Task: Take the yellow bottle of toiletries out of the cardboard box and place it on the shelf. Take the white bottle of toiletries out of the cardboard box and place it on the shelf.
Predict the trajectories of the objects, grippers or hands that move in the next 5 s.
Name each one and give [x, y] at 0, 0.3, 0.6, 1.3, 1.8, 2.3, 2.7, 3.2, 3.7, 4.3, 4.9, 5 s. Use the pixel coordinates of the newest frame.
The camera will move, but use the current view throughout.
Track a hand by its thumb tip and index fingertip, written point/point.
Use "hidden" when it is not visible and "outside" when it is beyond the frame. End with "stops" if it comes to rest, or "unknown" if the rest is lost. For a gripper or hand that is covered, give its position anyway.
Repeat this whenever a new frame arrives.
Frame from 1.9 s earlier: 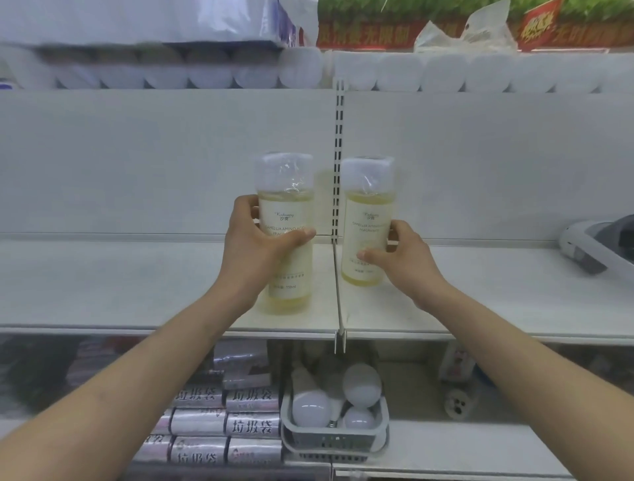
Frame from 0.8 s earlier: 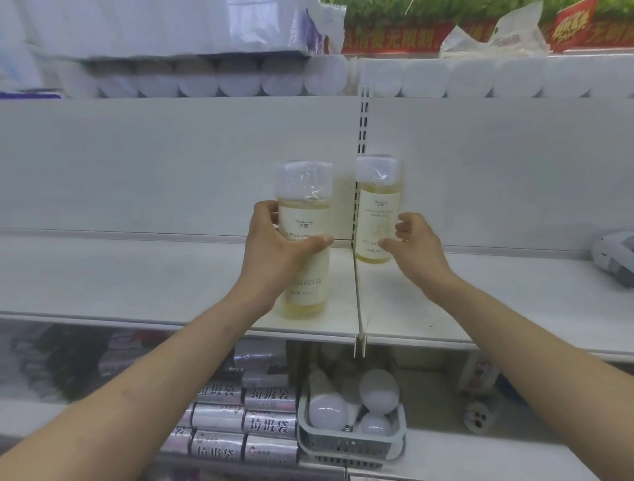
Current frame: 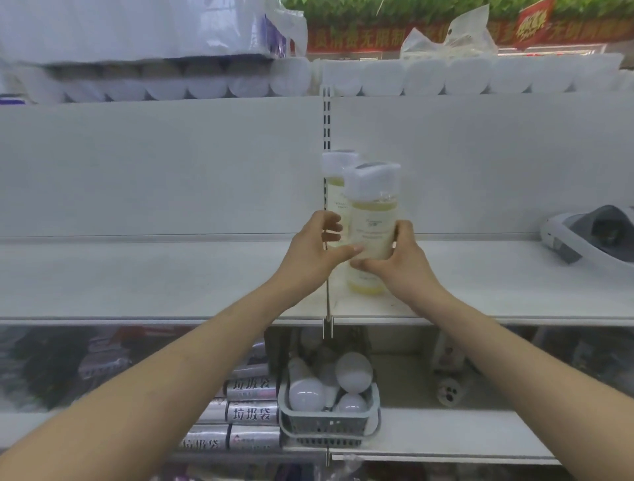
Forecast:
yellow bottle with white cap: [371, 228] [392, 222] [389, 218] [383, 203] [384, 199] stops
left hand: [359, 245]/[339, 220] [337, 249]/[326, 238] [340, 236]/[323, 220] [346, 223]/[331, 208] [339, 235]/[324, 212] [270, 330]/[251, 290] outside/[199, 477] outside outside outside outside outside
right hand: [351, 260]/[380, 231] [372, 250]/[400, 222] [378, 246]/[402, 221] [372, 228]/[393, 210] [379, 227]/[396, 214] [323, 329]/[334, 288] outside outside outside outside outside outside

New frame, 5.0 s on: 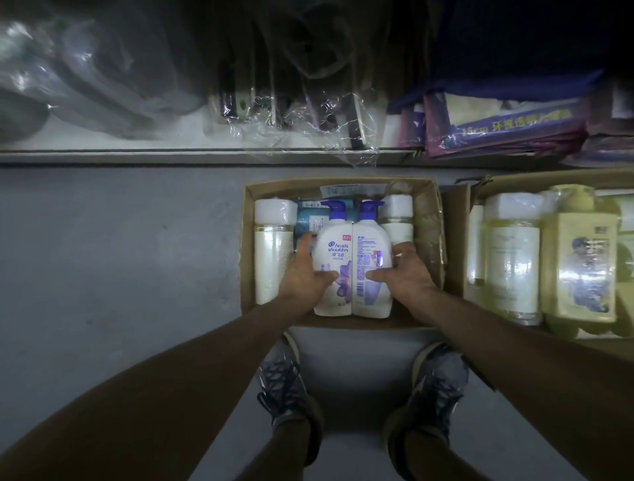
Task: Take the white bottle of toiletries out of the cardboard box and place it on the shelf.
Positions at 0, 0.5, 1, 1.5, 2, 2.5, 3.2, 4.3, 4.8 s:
white shampoo bottle with blue pump: [333, 262] [333, 263] [286, 280] hidden hidden hidden hidden hidden hidden
white shampoo bottle with blue pump: [371, 263] [375, 265] [400, 271] hidden hidden hidden hidden hidden hidden
left hand: [336, 274]/[313, 236] [336, 275]/[320, 260] [301, 293]/[287, 260] [283, 409]/[242, 245] unknown
right hand: [367, 274]/[388, 256] [371, 282]/[387, 257] [388, 298]/[403, 256] [570, 387]/[577, 205] unknown

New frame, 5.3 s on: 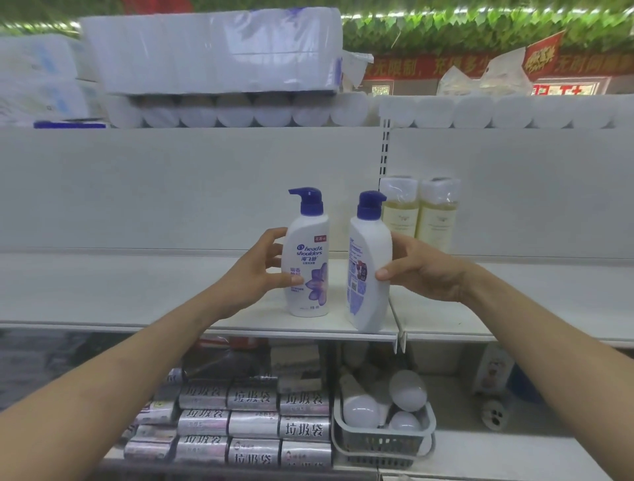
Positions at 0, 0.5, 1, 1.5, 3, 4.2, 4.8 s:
white shampoo bottle with blue pump: [306, 256] [298, 256] [286, 251] [284, 244] [312, 225] [320, 223] [330, 283]
white shampoo bottle with blue pump: [369, 265] [366, 263] [351, 253] [363, 235] [363, 231] stops
left hand: [302, 279]/[295, 234] [295, 277]/[287, 232] [281, 272]/[276, 230] [282, 267]/[277, 225] [309, 244]/[305, 212] [316, 261]/[299, 232] [307, 470]/[291, 417]
right hand: [369, 279]/[354, 237] [368, 257]/[365, 211] [341, 237]/[355, 210] [355, 224]/[366, 199] [371, 249]/[369, 233] [372, 292]/[375, 273] [345, 464]/[356, 409]

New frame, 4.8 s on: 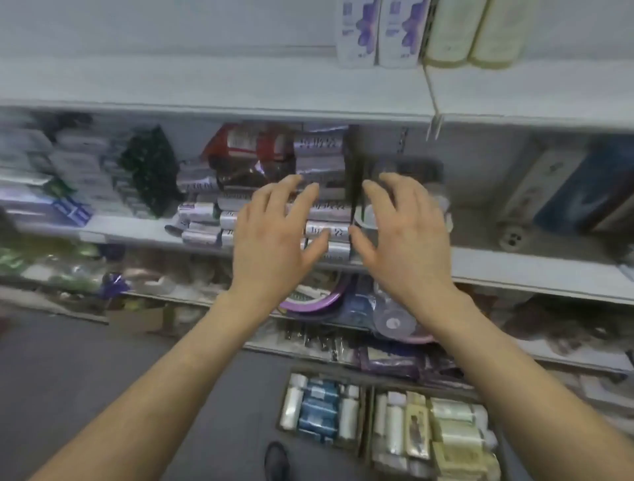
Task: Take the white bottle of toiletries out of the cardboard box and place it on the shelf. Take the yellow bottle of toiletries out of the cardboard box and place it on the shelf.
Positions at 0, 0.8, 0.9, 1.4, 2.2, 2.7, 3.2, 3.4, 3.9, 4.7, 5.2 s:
yellow bottle with white cap: [292, 403] [292, 403] [292, 403] [292, 403] [296, 401] [296, 402] [299, 404] [299, 401] [299, 367] [331, 221] [414, 19]
yellow bottle with white cap: [349, 413] [349, 413] [349, 413] [349, 413] [347, 415] [349, 419] [340, 419] [338, 410] [347, 386] [415, 244] [538, 23]
left hand: [322, 227]/[309, 188] [306, 397]/[303, 372] [302, 407]/[299, 381] [297, 428]/[291, 403] [298, 413]/[287, 401] [302, 413]/[287, 404] [306, 418]/[292, 409] [306, 415]/[292, 403] [307, 386]/[294, 362] [351, 239]/[297, 184] [443, 44]/outside
right hand: [357, 225]/[373, 186] [336, 411]/[351, 390] [335, 420]/[349, 403] [333, 431]/[351, 417] [339, 423]/[354, 422] [341, 420]/[358, 421] [330, 424]/[349, 420] [327, 415]/[345, 409] [333, 400]/[357, 380] [397, 274]/[439, 217] [507, 38]/outside

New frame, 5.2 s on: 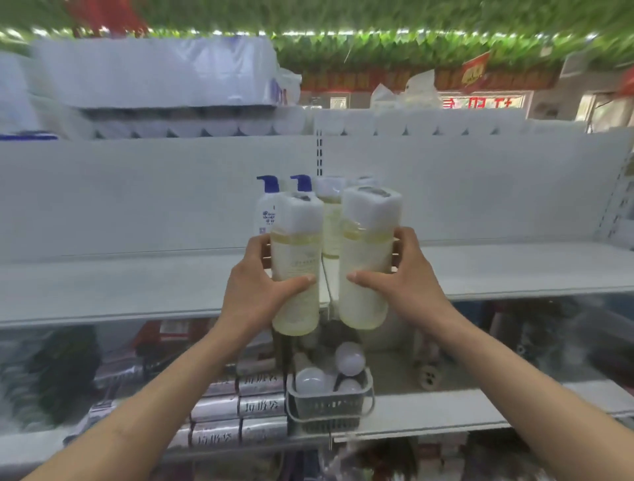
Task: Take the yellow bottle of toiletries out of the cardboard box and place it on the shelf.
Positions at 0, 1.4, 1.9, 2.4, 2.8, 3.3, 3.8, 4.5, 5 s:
yellow bottle with white cap: [296, 264] [355, 231] [360, 232] [355, 232] [356, 232] [353, 230] [355, 229] [360, 228] [435, 230]
yellow bottle with white cap: [367, 258] [418, 223] [412, 219] [413, 218] [413, 217] [414, 216] [406, 213] [416, 205] [416, 205]
left hand: [315, 277]/[281, 238] [374, 235]/[340, 211] [380, 238]/[345, 215] [371, 240]/[342, 218] [376, 238]/[344, 221] [363, 237]/[342, 221] [364, 235]/[347, 221] [375, 243]/[349, 226] [439, 249]/[419, 228]
right hand: [348, 274]/[379, 233] [401, 242]/[424, 217] [401, 243]/[414, 224] [401, 237]/[416, 217] [404, 241]/[411, 221] [401, 241]/[410, 223] [396, 240]/[404, 221] [407, 223]/[413, 212] [427, 239]/[432, 221]

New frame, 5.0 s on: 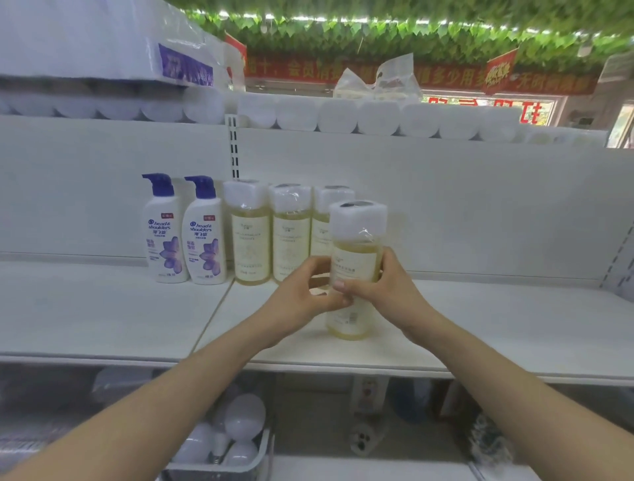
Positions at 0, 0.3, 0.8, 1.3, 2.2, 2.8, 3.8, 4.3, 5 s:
yellow bottle with white cap: [355, 270] [365, 269] [384, 257] [391, 257] [375, 244] [367, 240] [365, 240] [366, 239] [367, 250]
yellow bottle with white cap: [323, 226] [323, 226] [323, 226] [332, 237] [330, 236] [330, 236] [329, 234] [329, 235] [328, 246]
left hand: [351, 299]/[337, 263] [320, 272]/[314, 244] [327, 201]/[325, 174] [326, 190]/[329, 187] [322, 189]/[329, 186] [325, 198]/[328, 187] [338, 285]/[320, 264] [331, 292]/[318, 266] [270, 334]/[260, 290]
right hand: [334, 284]/[357, 254] [382, 222]/[387, 188] [383, 207]/[383, 187] [401, 222]/[375, 210] [388, 213]/[373, 198] [369, 216]/[363, 190] [360, 273]/[373, 255] [362, 273]/[370, 255] [299, 346]/[309, 300]

